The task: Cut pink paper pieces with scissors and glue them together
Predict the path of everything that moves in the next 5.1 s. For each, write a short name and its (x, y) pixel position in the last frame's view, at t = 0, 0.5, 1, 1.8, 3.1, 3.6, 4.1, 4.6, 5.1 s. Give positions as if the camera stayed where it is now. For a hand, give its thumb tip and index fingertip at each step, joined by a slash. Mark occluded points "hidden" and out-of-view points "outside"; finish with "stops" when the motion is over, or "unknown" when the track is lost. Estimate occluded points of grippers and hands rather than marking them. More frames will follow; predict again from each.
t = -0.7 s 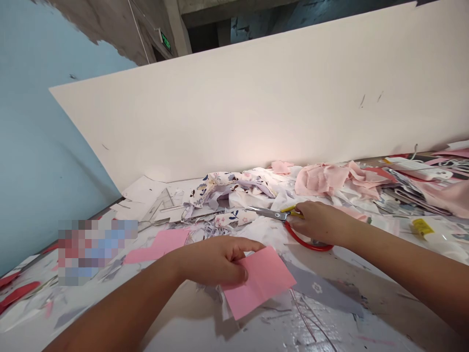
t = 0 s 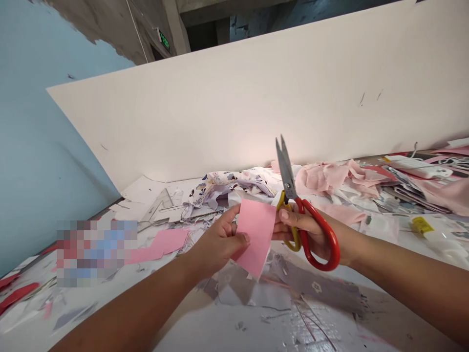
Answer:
pink paper rectangle: (254, 236) (260, 242) (258, 273) (246, 248) (238, 222) stops
red and yellow handled scissors: (295, 204) (301, 203) (286, 222) (286, 225) hidden (274, 251) stops
white fabric piece: hidden (278, 247) (265, 314) (262, 234) (243, 193) (243, 194) (244, 193) (244, 192) hidden
left hand: (251, 234)/(248, 205) (258, 240)/(256, 213) (265, 259)/(270, 260) (250, 235)/(250, 248) (238, 215)/(233, 218) (239, 214)/(237, 211) (240, 214)/(237, 208) (240, 216)/(236, 211) (242, 215)/(238, 216)
right hand: (278, 212)/(278, 221) (277, 221)/(288, 223) (268, 239)/(276, 235) (267, 236)/(272, 237) unknown

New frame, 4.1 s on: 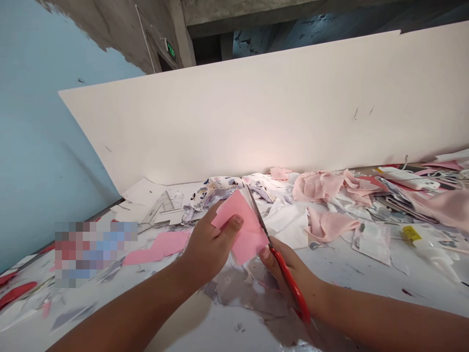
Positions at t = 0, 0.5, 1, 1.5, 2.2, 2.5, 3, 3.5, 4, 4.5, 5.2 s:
pink paper rectangle: (241, 227) (242, 226) (242, 226) (242, 226) (238, 224) (232, 219) (229, 238) (235, 244) (225, 226) (246, 259) (255, 254)
red and yellow handled scissors: (273, 250) (274, 250) (274, 250) (273, 248) (273, 246) (288, 226) (283, 226) (277, 220) (283, 223) stops
white fabric piece: (246, 198) (246, 196) hidden hidden hidden (244, 196) (251, 237) (254, 247) (252, 247) hidden hidden
left hand: (243, 217)/(240, 212) (243, 218)/(239, 214) (245, 218)/(240, 219) (243, 217)/(240, 221) (237, 214)/(227, 232) (233, 209)/(220, 230) (232, 230)/(231, 228) (229, 235)/(228, 240) (224, 218)/(228, 220) (245, 246)/(245, 248) (240, 244)/(245, 244)
right hand: (259, 245)/(269, 262) (258, 246)/(274, 264) (258, 246)/(276, 265) (255, 246)/(275, 269) (258, 243)/(270, 265) (272, 229)/(276, 253) (287, 232)/(294, 232) (274, 226)/(271, 218) (269, 237)/(268, 235) (264, 248)/(266, 246) (277, 247)/(278, 251)

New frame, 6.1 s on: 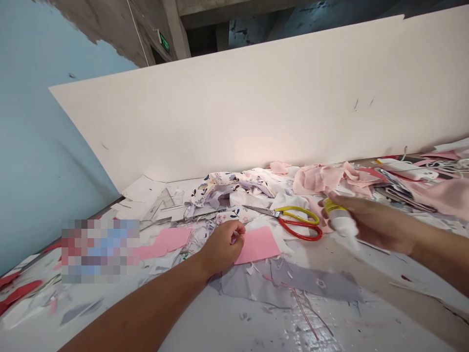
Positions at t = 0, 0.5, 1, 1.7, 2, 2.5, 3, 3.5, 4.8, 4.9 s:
white glue bottle with yellow label: (323, 218) (273, 211) (254, 225) (258, 220) (255, 229) (258, 233) (251, 228) (247, 254) (264, 211) (266, 209)
left hand: (241, 237)/(245, 237) (242, 235)/(245, 232) (245, 232)/(245, 223) (251, 231)/(249, 216) (255, 228)/(262, 213) (262, 228)/(267, 221) (248, 215)/(253, 210) (261, 223)/(257, 223) (263, 212)/(259, 207) (260, 211)/(255, 209)

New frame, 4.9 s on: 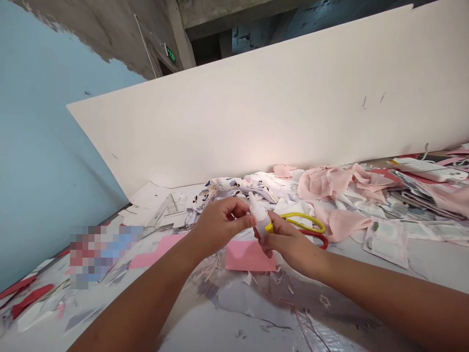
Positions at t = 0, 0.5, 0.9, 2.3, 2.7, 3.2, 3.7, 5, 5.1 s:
white glue bottle with yellow label: (261, 219) (272, 225) (263, 240) (258, 230) (260, 221) (259, 223) (265, 227) (279, 242) (280, 241)
left hand: (254, 221)/(250, 219) (256, 225)/(248, 239) (250, 222)/(241, 232) (284, 281)/(272, 287) (240, 228)/(231, 243) (249, 236)/(235, 253) (253, 226)/(243, 240) (255, 230)/(237, 235) (252, 226)/(234, 232)
right hand: (263, 243)/(261, 232) (262, 251)/(266, 247) (264, 283)/(270, 269) (265, 256)/(266, 250) (254, 237)/(259, 236) (254, 235)/(264, 235) (261, 242)/(261, 227) (275, 209)/(271, 242) (277, 207)/(273, 241)

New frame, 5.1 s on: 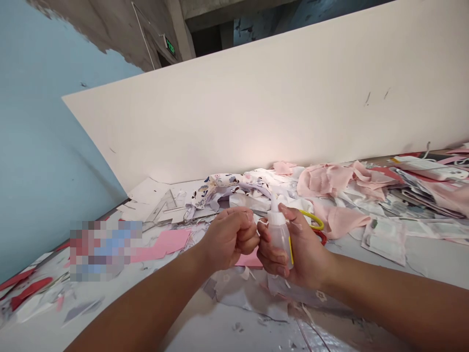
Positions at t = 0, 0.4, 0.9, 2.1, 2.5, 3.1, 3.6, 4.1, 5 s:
white glue bottle with yellow label: (279, 237) (263, 250) (262, 231) (246, 260) (240, 242) (234, 224) (230, 212) (232, 210) (234, 208)
left hand: (251, 222)/(233, 228) (243, 223)/(244, 226) (221, 193)/(227, 187) (273, 229)/(267, 235) (252, 209)/(248, 217) (244, 199)/(244, 206) (232, 207)/(233, 191) (229, 200)/(226, 189) (225, 200)/(233, 195)
right hand: (277, 203)/(272, 237) (263, 278)/(257, 261) (260, 244)/(255, 234) (239, 298)/(250, 290) (226, 263)/(234, 257) (225, 246)/(228, 244) (234, 229)/(234, 225) (229, 225)/(235, 225) (231, 220)/(236, 218)

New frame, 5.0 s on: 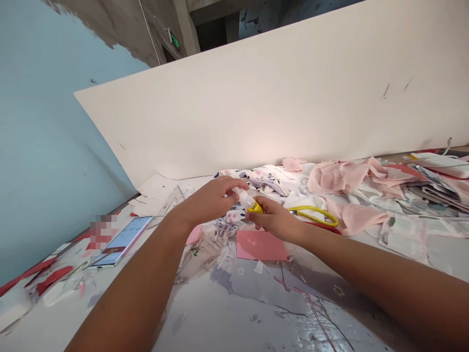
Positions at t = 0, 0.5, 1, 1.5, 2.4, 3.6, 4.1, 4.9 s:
white glue bottle with yellow label: (249, 202) (247, 204) (245, 207) (249, 198) (253, 191) (257, 217) (261, 211) (263, 213)
left hand: (241, 195)/(248, 190) (234, 190)/(225, 199) (219, 188)/(213, 199) (221, 179)/(213, 193) (231, 187)/(224, 199) (245, 230)/(243, 243) (240, 231)/(239, 244) (234, 225)/(234, 232)
right hand: (246, 215)/(250, 213) (245, 217)/(253, 211) (257, 232)/(249, 215) (261, 223)/(258, 218) (268, 214)/(263, 208) (261, 217)/(263, 217) (268, 211)/(268, 203) (269, 208)/(276, 210)

